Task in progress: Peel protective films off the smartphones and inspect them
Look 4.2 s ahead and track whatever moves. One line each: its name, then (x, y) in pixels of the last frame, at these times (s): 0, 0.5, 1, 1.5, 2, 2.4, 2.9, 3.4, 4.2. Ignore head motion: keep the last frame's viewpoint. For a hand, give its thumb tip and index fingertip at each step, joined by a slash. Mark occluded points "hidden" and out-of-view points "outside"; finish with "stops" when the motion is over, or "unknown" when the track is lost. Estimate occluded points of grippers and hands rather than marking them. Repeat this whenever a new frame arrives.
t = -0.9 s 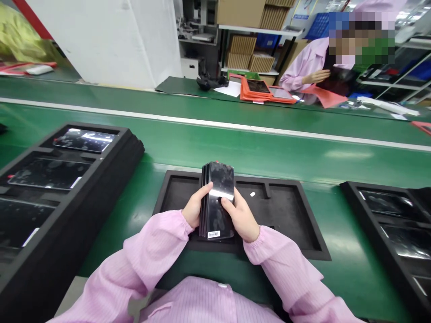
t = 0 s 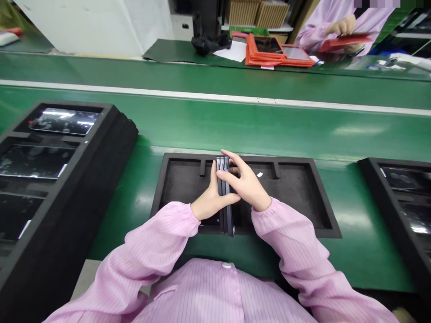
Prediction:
left hand: (244, 195)/(223, 159) (240, 189)/(226, 153) (229, 168)/(223, 153) (221, 162)/(225, 154) (221, 162)/(226, 155) (221, 162)/(225, 155) stops
right hand: (218, 173)/(221, 153) (229, 164)/(230, 153) (232, 167)/(227, 154) (235, 163)/(228, 155) stops

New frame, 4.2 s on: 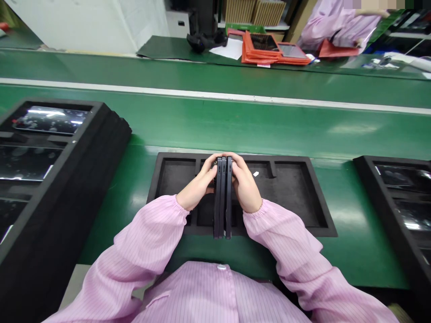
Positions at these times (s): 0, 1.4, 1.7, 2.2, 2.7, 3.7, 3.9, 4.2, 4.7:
stack of dark smartphones: (223, 196) (222, 197) (223, 199) (231, 214) (230, 218) (230, 226) (230, 228) (231, 227) (231, 223)
left hand: (219, 163)/(223, 154) (226, 184)/(221, 155) (231, 200)/(220, 154) (238, 258)/(224, 164) (239, 270)/(234, 185) (236, 286)/(232, 195) (235, 289)/(231, 196) (236, 288)/(233, 195) (242, 282)/(237, 190)
right hand: (232, 163)/(224, 155) (225, 185)/(224, 163) (214, 210)/(223, 166) (215, 232)/(248, 171) (214, 231)/(218, 172) (213, 236)/(213, 199) (213, 238)/(214, 200) (213, 235)/(214, 200) (213, 233)/(214, 200)

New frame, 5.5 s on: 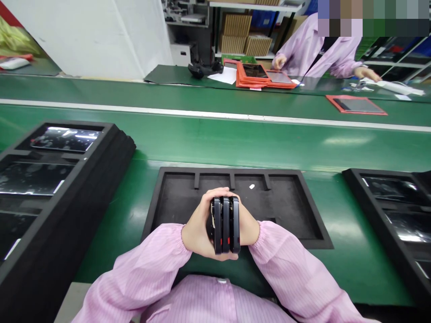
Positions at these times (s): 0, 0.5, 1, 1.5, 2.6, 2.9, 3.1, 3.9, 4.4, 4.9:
stack of dark smartphones: (225, 225) (220, 220) (223, 222) (221, 207) (216, 210) stops
left hand: (240, 271)/(230, 194) (235, 259)/(223, 191) (218, 212)/(217, 179) (230, 230)/(233, 195) (214, 216)/(213, 177) (211, 219)/(213, 179) (212, 220)/(213, 179) (217, 227)/(214, 180) (216, 233)/(212, 181) (215, 232)/(212, 181)
right hand: (211, 241)/(214, 203) (208, 236)/(211, 203) (226, 211)/(226, 195) (233, 193)/(224, 179) (220, 217)/(224, 180) (219, 216)/(225, 181) (219, 217)/(225, 181) (214, 219)/(227, 180) (217, 227)/(225, 181) (219, 229)/(224, 180)

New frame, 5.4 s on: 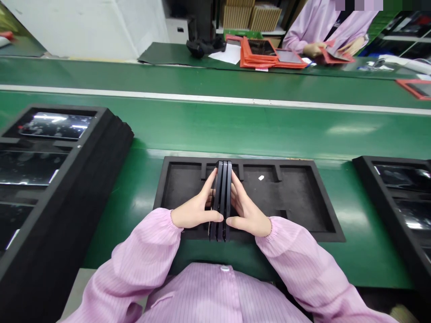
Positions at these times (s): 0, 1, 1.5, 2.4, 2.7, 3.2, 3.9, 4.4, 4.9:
stack of dark smartphones: (221, 201) (222, 202) (222, 202) (225, 216) (221, 217) (238, 231) (207, 195) (229, 190) (264, 190)
left hand: (225, 218)/(215, 170) (220, 231)/(216, 169) (217, 231)/(215, 170) (228, 237)/(228, 185) (229, 237)/(224, 189) (243, 248)/(246, 250) (192, 208)/(194, 191) (168, 211)/(170, 195) (176, 209)/(178, 188)
right hand: (224, 221)/(229, 169) (220, 227)/(230, 170) (219, 226)/(230, 170) (218, 230)/(238, 190) (220, 225)/(233, 192) (245, 224)/(218, 219) (197, 194)/(211, 188) (217, 187)/(229, 185) (249, 191)/(267, 177)

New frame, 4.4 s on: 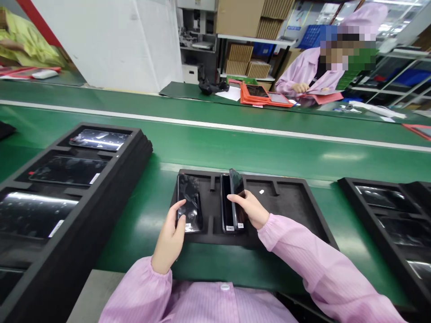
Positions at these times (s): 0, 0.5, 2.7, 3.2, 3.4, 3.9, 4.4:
stack of dark smartphones: (232, 202) (263, 203) (430, 240) (430, 240) (430, 240) hidden hidden
black foam tray: (248, 209) (248, 209) outside outside hidden hidden hidden
black foam tray with four smartphones: (54, 188) (54, 188) hidden hidden hidden (20, 215) (30, 214)
right hand: (225, 196)/(233, 195) (251, 199)/(265, 189) outside outside unknown

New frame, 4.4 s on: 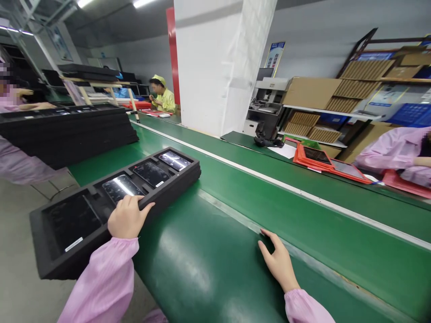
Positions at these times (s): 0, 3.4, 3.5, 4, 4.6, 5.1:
black foam tray with four smartphones: (121, 193) (270, 301) (270, 300) (271, 296) stops
clear protective film with white label: (71, 223) (71, 223) (71, 223) (71, 223) (213, 258) (221, 264)
left hand: (150, 200)/(140, 199) (213, 210)/(216, 208) (212, 211)/(215, 208) (210, 209)/(216, 206) (209, 213)/(215, 208) (209, 215)/(215, 207)

